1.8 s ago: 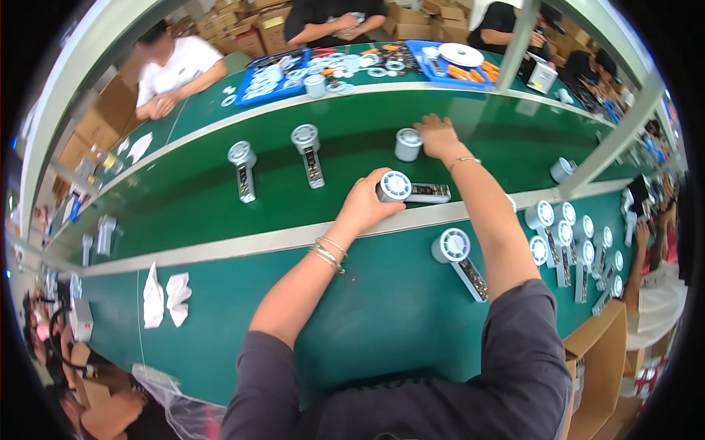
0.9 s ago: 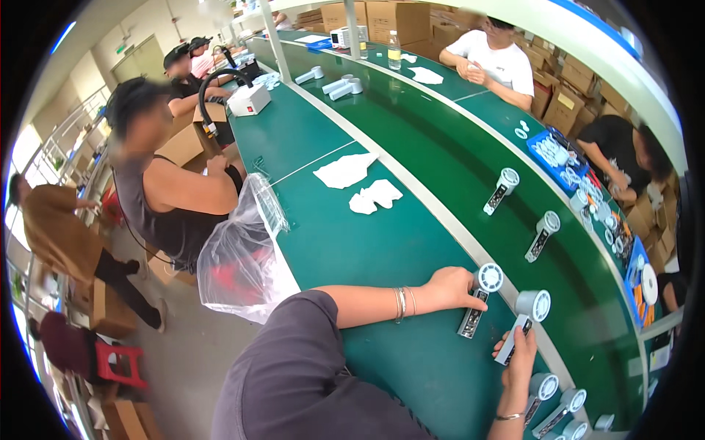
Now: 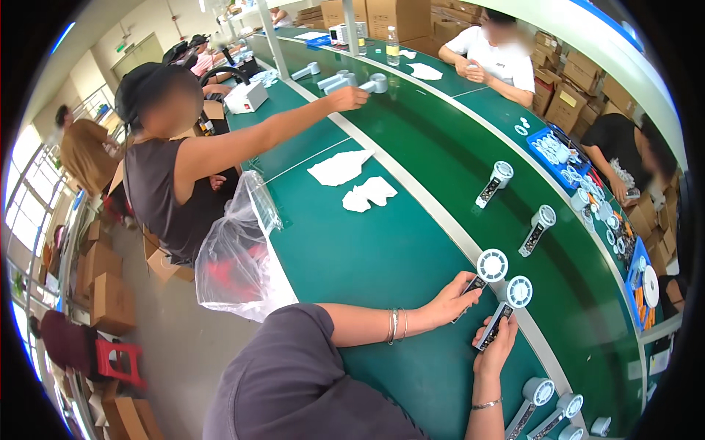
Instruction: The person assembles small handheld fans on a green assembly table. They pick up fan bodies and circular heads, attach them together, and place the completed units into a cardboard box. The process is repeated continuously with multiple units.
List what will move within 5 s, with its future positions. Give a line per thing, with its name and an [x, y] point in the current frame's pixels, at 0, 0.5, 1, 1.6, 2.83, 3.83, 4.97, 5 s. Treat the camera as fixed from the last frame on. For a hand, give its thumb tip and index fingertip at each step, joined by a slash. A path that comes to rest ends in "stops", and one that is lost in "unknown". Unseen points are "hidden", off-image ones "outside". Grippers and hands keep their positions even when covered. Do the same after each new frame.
right hand: [507, 319]/[505, 309] [502, 323]/[507, 314] [493, 324]/[501, 313] unknown

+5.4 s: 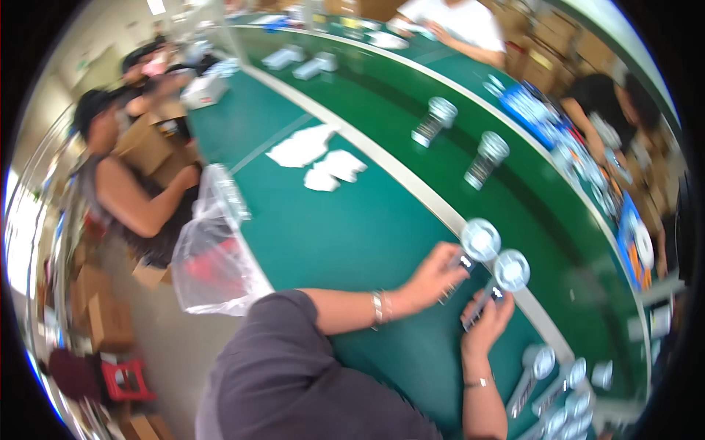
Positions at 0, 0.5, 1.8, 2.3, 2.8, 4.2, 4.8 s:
light blue handheld fan: [470, 253] [460, 255] [412, 207] [410, 219] stops
light blue handheld fan: [500, 284] [496, 286] [456, 223] [450, 248] stops
light blue handheld fan: [532, 374] [532, 374] [532, 374] [532, 374] [546, 372] [507, 305] [508, 307]
light blue handheld fan: [565, 382] [565, 382] [565, 382] [565, 382] [566, 364] [553, 427] [563, 410]
left hand: [461, 272]/[462, 254] [455, 271]/[458, 256] [404, 230]/[405, 220] [433, 269]/[446, 251] [531, 376]/[523, 359] [488, 314]/[492, 303] [493, 319]/[497, 309]
right hand: [490, 300]/[503, 285] [485, 302]/[497, 285] [438, 246]/[445, 243] [524, 345]/[542, 339] [546, 372]/[553, 375] [542, 424]/[555, 414] [527, 434]/[542, 420]

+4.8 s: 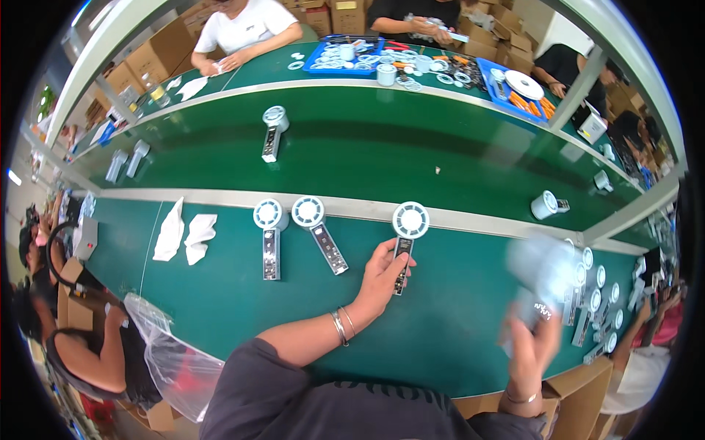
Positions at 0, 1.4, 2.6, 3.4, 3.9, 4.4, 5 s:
light blue handheld fan: [407, 239] [401, 237] [402, 237] [421, 228] [417, 231] [407, 239] [414, 235]
light blue handheld fan: [540, 286] [462, 234] [462, 233] [473, 229] [471, 230] [466, 236] [471, 232]
right hand: [520, 331]/[527, 308] [449, 255]/[460, 239] [448, 255]/[460, 237] [463, 248]/[466, 239] [458, 250]/[464, 236] [453, 256]/[462, 239] [457, 254]/[463, 242]

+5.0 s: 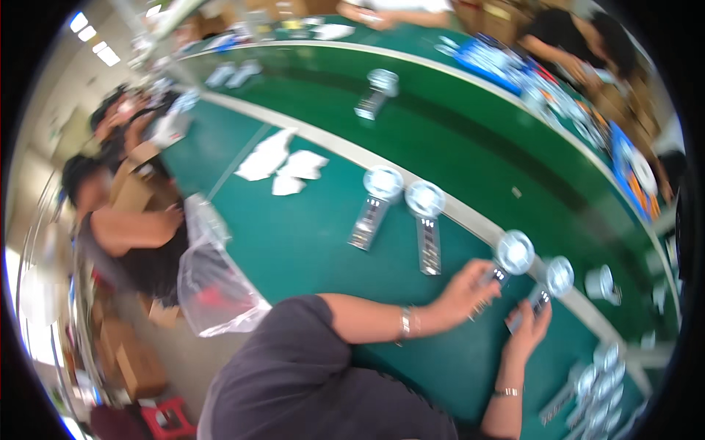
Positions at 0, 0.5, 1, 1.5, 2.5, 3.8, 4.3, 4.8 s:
light blue handheld fan: [502, 266] [507, 264] [507, 265] [508, 264] [495, 263] [466, 313] [375, 358] [191, 357]
light blue handheld fan: [548, 288] [550, 286] [549, 287] [550, 288] [543, 285] [531, 330] [521, 389] hidden
left hand: [496, 286]/[497, 269] [500, 286]/[502, 271] [501, 286]/[502, 270] [501, 286]/[503, 270] [490, 279]/[492, 267] [439, 338]/[456, 308] [338, 369]/[368, 344] [277, 390]/[283, 345]
right hand: [528, 302]/[537, 294] [532, 301]/[541, 290] [532, 302]/[542, 291] [533, 303]/[542, 290] [524, 300]/[537, 287] [519, 360]/[537, 336] [498, 428]/[524, 397] unknown

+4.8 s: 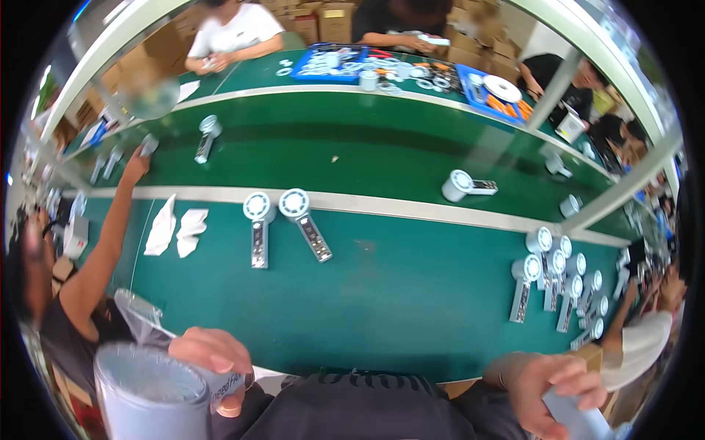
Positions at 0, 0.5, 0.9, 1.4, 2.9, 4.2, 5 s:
light blue handheld fan: [165, 390] [310, 267] [184, 349] [369, 291] [372, 250] [194, 249] [295, 148]
light blue handheld fan: [578, 418] [527, 274] [581, 380] [441, 280] [471, 251] [584, 274] [465, 135]
left hand: [241, 392]/[227, 353] [309, 314]/[303, 282] [273, 297]/[240, 262] [351, 313]/[360, 284] [361, 282]/[357, 244] [234, 359]/[203, 338] [295, 179]/[291, 147]
right hand: [559, 410]/[595, 394] [487, 329]/[504, 299] [561, 360]/[572, 323] [445, 310]/[453, 286] [457, 294]/[465, 262] [544, 312]/[545, 274] [466, 173]/[464, 138]

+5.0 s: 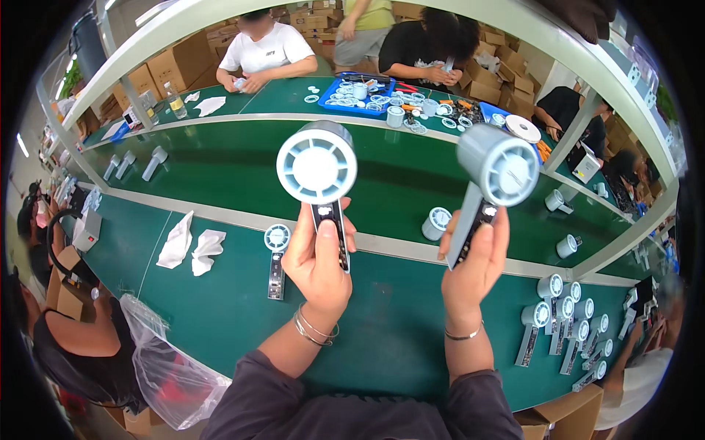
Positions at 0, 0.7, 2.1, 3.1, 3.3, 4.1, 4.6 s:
light blue handheld fan: [277, 255] [277, 255] [265, 260] [266, 319] [272, 341] [198, 382] [310, 265]
light blue handheld fan: [323, 257] [323, 257] [323, 257] [384, 311] [396, 338] [591, 426] [522, 307]
light blue handheld fan: [322, 189] [350, 152] [324, 166] stops
light blue handheld fan: [490, 187] [435, 133] [410, 166] stops
light blue handheld fan: [437, 223] [437, 223] [505, 276] [506, 291] [506, 291] [506, 291] hidden
left hand: [321, 222]/[318, 188] [360, 172]/[348, 158] [284, 279]/[270, 268] [282, 333]/[284, 312] [285, 359]/[291, 333] [268, 361]/[242, 313] [309, 305]/[298, 280]
right hand: [490, 228]/[489, 189] [426, 159]/[431, 150] [507, 293]/[517, 287] [418, 326]/[415, 304] [430, 351]/[426, 324] [512, 407]/[531, 365] [478, 360]/[495, 321]

